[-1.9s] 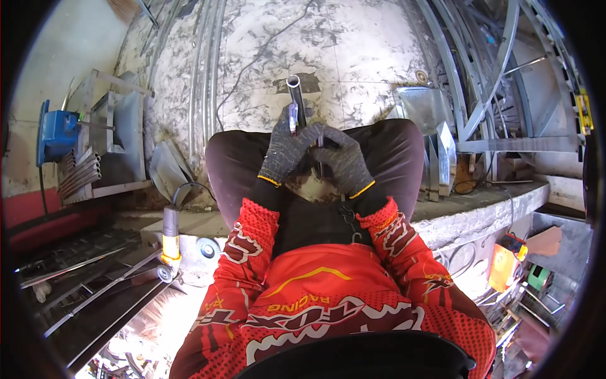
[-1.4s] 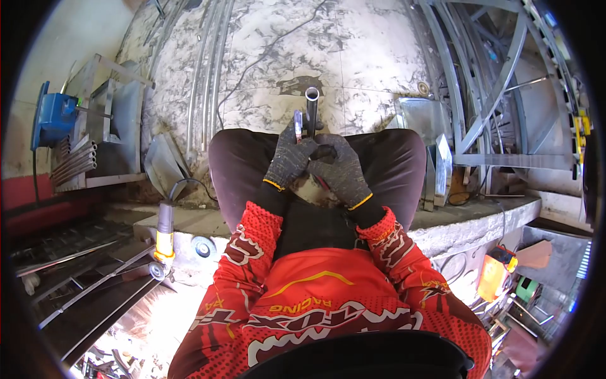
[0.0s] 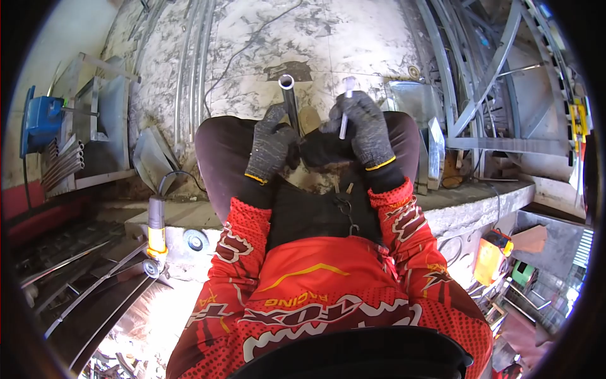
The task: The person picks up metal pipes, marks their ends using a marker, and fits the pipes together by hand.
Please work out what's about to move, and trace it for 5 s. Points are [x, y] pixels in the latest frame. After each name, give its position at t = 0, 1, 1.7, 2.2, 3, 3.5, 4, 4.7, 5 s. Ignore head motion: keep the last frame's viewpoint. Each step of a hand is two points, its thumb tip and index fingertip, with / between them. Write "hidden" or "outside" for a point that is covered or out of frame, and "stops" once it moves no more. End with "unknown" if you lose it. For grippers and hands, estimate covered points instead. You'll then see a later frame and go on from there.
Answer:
long metal pipe: [291, 104] [312, 97] [286, 135] [290, 103] [298, 95] stops
white and red marker: [346, 112] hidden [359, 115] [303, 101] [349, 118] [323, 146] [312, 149] stops
left hand: [290, 130]/[290, 107] [296, 106]/[294, 95] [287, 131]/[301, 121] [282, 115]/[289, 104] [305, 122]/[302, 113] [304, 128]/[302, 114] [306, 130]/[303, 115] stops
right hand: [351, 99]/[345, 100] [297, 123]/[302, 116] [355, 127]/[359, 107] [282, 121]/[287, 97] [325, 107]/[334, 95] [289, 133]/[283, 120] [284, 126]/[283, 111] [287, 128]/[285, 108] [286, 125]/[286, 106]

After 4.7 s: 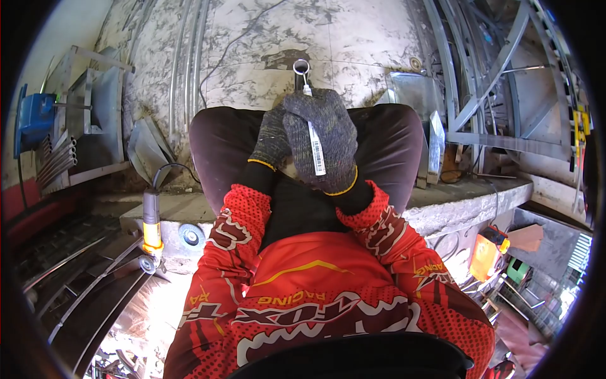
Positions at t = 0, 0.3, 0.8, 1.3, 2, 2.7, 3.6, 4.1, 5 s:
right hand: [289, 122]/[289, 101] [288, 119]/[290, 99] [290, 120]/[290, 100] [289, 117]/[289, 95] [290, 110]/[287, 93] stops

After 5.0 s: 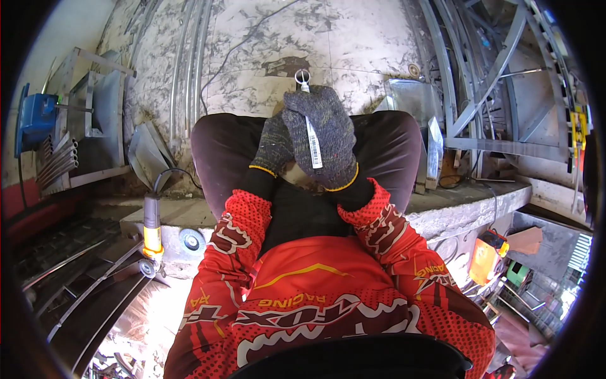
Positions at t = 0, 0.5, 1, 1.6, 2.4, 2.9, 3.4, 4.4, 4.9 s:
long metal pipe: [299, 84] [299, 84] [299, 85] [299, 86] [299, 86] [299, 87] [300, 98] [305, 101] [306, 101]
white and red marker: [312, 140] [312, 141] [312, 141] [313, 142] [314, 143] [316, 144] [351, 149] [383, 96] [372, 103]
right hand: [288, 117]/[288, 99] [288, 117]/[287, 101] [288, 118]/[287, 102] [289, 120]/[288, 102] [289, 123]/[289, 103] [289, 121]/[289, 104] [323, 129]/[322, 111] [341, 85]/[343, 76] [325, 91]/[328, 81]

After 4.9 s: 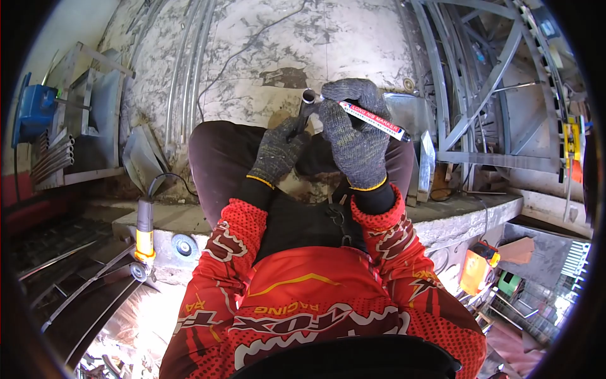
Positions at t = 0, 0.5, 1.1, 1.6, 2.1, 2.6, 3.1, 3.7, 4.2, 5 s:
long metal pipe: [304, 113] [304, 113] [304, 113] [305, 113] [304, 114] [304, 114] [296, 112] [298, 113] [313, 108] [313, 121]
white and red marker: [369, 117] [366, 118] [363, 117] [364, 117] [364, 118] [365, 122] [402, 111] [360, 120] [341, 124] [335, 144]
left hand: [307, 135]/[304, 124] [307, 136]/[304, 126] [307, 136]/[304, 127] [307, 136]/[305, 126] [306, 136]/[305, 126] [308, 136]/[305, 125] [307, 134]/[303, 125] [307, 136]/[304, 125] [309, 139]/[307, 128] [304, 148]/[304, 140]
right hand: [325, 104]/[329, 95] [324, 102]/[326, 96] [321, 104]/[325, 95] [323, 102]/[327, 93] [320, 104]/[324, 94] [326, 102]/[327, 96] [382, 100]/[384, 97] [339, 114]/[342, 96] [307, 124]/[308, 103] [302, 133]/[308, 114]

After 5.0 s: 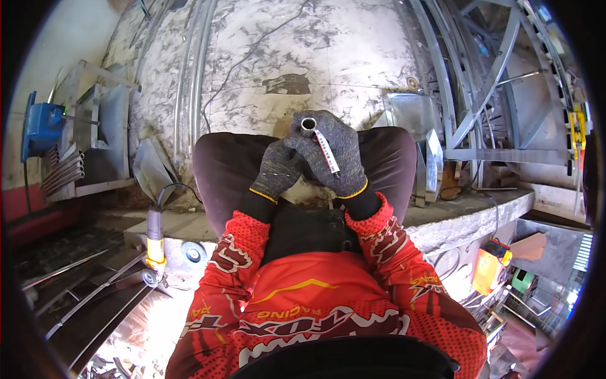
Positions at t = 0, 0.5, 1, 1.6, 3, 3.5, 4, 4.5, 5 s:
long metal pipe: [308, 129] [300, 131] [291, 127] stops
white and red marker: [327, 152] [357, 156] [341, 167] [333, 170] stops
left hand: [303, 155]/[303, 147] [298, 151]/[302, 137] stops
right hand: [294, 143]/[299, 123] [315, 138]/[317, 123] [305, 147]/[316, 131] [296, 148]/[307, 135] [296, 146]/[306, 133] [296, 147]/[305, 134] [296, 150]/[305, 136] [296, 154]/[305, 137] [298, 149]/[306, 135]

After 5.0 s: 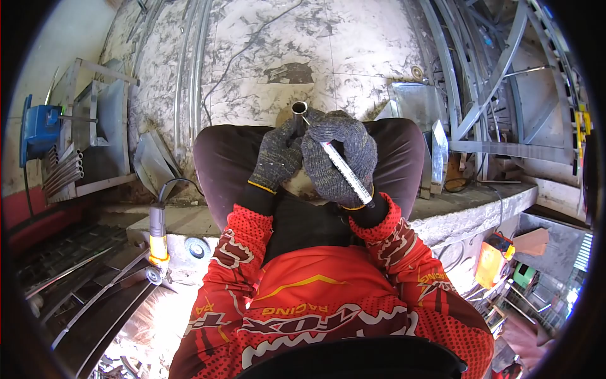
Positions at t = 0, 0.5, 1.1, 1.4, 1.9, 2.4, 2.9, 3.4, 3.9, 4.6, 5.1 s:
long metal pipe: [299, 119] [300, 120] [300, 120] [300, 121] [300, 118] [303, 121] [287, 131] [274, 144] [273, 137] [283, 129] [280, 129]
white and red marker: [343, 169] [343, 169] [342, 168] [352, 163] [335, 133] [335, 142] [321, 150] [332, 157] [333, 179] [390, 151] [376, 154]
short metal pipe: hidden hidden hidden hidden hidden hidden [241, 159] [273, 177] [280, 169] [346, 122] [338, 124]
left hand: [301, 141]/[305, 126] [301, 142]/[304, 126] [300, 142]/[304, 127] [304, 142]/[306, 126] [302, 144]/[305, 131] [305, 143]/[307, 135] [204, 118]/[209, 101] [235, 121]/[253, 119] [243, 121]/[259, 113] [266, 127]/[273, 122] [259, 109]/[268, 107]
right hand: [305, 144]/[314, 130] [305, 144]/[314, 130] [303, 147]/[313, 131] [316, 141]/[326, 125] [302, 127]/[307, 96] [301, 137]/[298, 113] [286, 149]/[288, 122] [303, 156]/[303, 139] [301, 181]/[300, 167] [372, 142]/[352, 130] [356, 145]/[341, 134]

